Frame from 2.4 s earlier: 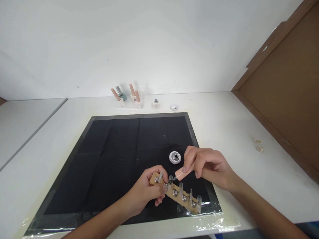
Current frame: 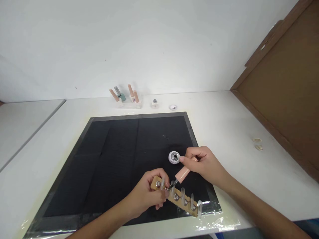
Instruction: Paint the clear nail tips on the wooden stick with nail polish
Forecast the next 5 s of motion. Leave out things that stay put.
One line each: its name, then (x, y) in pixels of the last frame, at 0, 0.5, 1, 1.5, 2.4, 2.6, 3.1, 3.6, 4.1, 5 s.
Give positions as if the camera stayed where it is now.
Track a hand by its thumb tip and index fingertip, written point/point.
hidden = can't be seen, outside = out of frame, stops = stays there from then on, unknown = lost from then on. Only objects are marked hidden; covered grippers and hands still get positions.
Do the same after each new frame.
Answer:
peach-handled nail polish brush: (185, 171) (186, 169) (189, 172) (191, 169) (190, 171) (188, 178) (187, 172) (188, 167) (188, 165) (188, 152)
left hand: (173, 194)/(165, 187) (173, 194)/(166, 188) (172, 195)/(165, 188) (170, 195)/(166, 188) (165, 203)/(166, 196) (166, 202)/(167, 196) (168, 196)/(166, 190) (169, 192)/(165, 187) (172, 186)/(163, 184) (171, 186)/(163, 184)
right hand: (179, 157)/(198, 166) (179, 156)/(198, 165) (183, 158)/(199, 166) (184, 157)/(201, 165) (183, 159)/(202, 166) (180, 167)/(202, 171) (182, 161)/(202, 169) (183, 155)/(202, 165) (183, 154)/(202, 165) (183, 149)/(192, 152)

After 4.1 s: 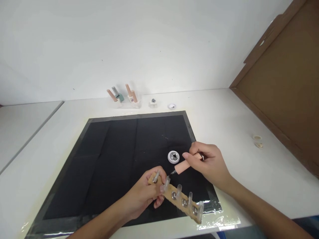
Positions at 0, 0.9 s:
peach-handled nail polish brush: (186, 164) (187, 151)
right hand: (182, 153)/(201, 164) (182, 148)/(190, 151)

